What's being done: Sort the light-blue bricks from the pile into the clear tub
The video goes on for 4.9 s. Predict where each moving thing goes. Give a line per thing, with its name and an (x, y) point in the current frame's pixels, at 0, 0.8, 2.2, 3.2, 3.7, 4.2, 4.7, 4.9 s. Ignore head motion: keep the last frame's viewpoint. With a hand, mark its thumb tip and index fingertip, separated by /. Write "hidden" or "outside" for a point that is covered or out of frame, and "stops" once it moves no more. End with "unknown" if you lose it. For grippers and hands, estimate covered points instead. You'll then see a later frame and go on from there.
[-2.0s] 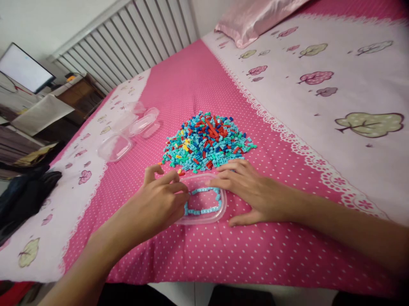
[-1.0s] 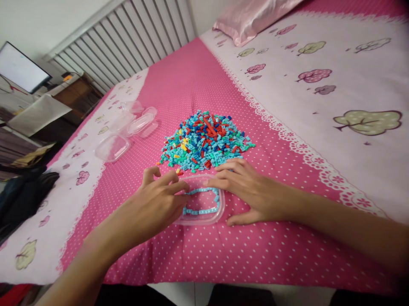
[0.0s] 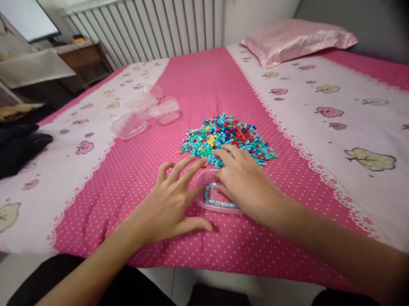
left hand: (214, 231)/(207, 187) (221, 225)/(205, 182) (218, 217)/(207, 190) (214, 211)/(207, 195) (213, 209)/(205, 193) (210, 209)/(207, 193) (214, 215)/(206, 176) (211, 214)/(206, 178)
right hand: (219, 180)/(219, 182) (213, 180)/(212, 184) (214, 185)/(212, 182) (230, 179)/(221, 188) (241, 180)/(224, 189) (247, 185)/(233, 190) (266, 164)/(255, 157) (233, 158)/(230, 161)

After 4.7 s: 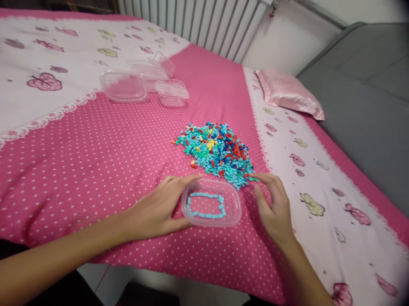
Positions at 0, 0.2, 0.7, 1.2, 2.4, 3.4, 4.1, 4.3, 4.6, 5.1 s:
light-blue brick: hidden hidden (219, 164) (199, 197) (198, 195) (201, 197) hidden hidden hidden hidden
light-blue brick: hidden hidden hidden hidden hidden (220, 172) (208, 192) (200, 201) (199, 199) (198, 199)
left hand: (195, 219)/(201, 178) (191, 218)/(200, 181) (187, 216)/(201, 184) (189, 219)/(200, 187) (190, 220)/(201, 190) stops
right hand: (256, 186)/(247, 177) (227, 170)/(222, 171) (221, 164)/(221, 166) (204, 201)/(192, 200) (210, 192)/(199, 191) (218, 172)/(222, 162) (212, 191)/(207, 195) (207, 202)/(201, 206) (208, 196)/(203, 201) (206, 195)/(200, 201)

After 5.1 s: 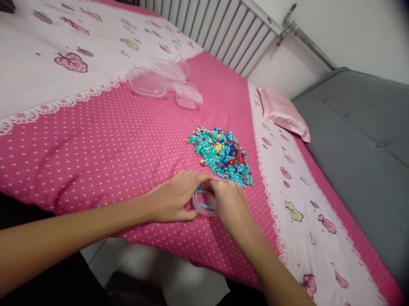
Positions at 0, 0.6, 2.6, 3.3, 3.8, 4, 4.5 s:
light-blue brick: hidden hidden hidden (224, 182) (214, 192) (212, 194) (208, 192)
right hand: (212, 190)/(206, 195) (218, 201)/(203, 204) unknown

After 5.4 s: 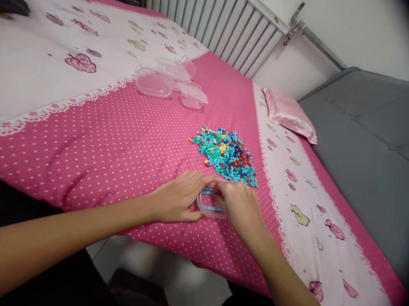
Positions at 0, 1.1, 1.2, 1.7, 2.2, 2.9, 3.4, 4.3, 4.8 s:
light-blue brick: hidden (236, 175) (238, 175) (242, 180) (220, 192) (219, 195) (217, 194) (216, 193) hidden
right hand: (221, 193)/(216, 196) (234, 174)/(238, 165) (234, 174)/(238, 165) (242, 181)/(240, 182) (224, 192)/(221, 194) (228, 193)/(223, 197) (226, 192)/(222, 196) (235, 195)/(227, 197) (231, 194)/(225, 199)

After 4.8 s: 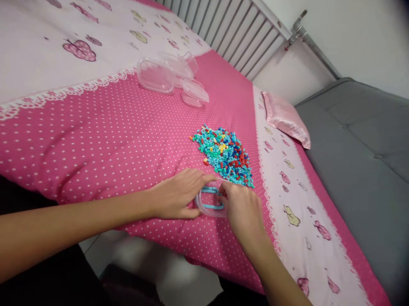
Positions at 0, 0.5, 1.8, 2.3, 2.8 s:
left hand: (201, 208)/(217, 184) (200, 208)/(217, 184) (200, 209)/(217, 185) (202, 202)/(216, 175) (243, 148)/(241, 133)
right hand: (228, 193)/(222, 198) (226, 192)/(222, 198) (236, 197)/(223, 201) (241, 154)/(238, 152) (238, 168)/(236, 170)

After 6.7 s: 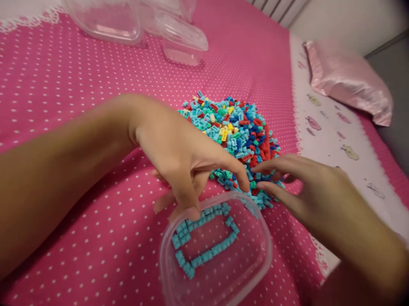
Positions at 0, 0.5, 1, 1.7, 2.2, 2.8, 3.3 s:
light-blue brick: (254, 182) (248, 183) (219, 211) (221, 214) (222, 217) (225, 212) (223, 211)
left hand: (191, 226)/(248, 199) (195, 219)/(246, 200) (183, 225)/(246, 202) (200, 213)/(247, 201) (200, 216)/(243, 204) (199, 213)/(244, 200) (198, 214)/(234, 206)
right hand: (263, 180)/(257, 178) (255, 185)/(247, 188) (248, 226)/(223, 214) unknown

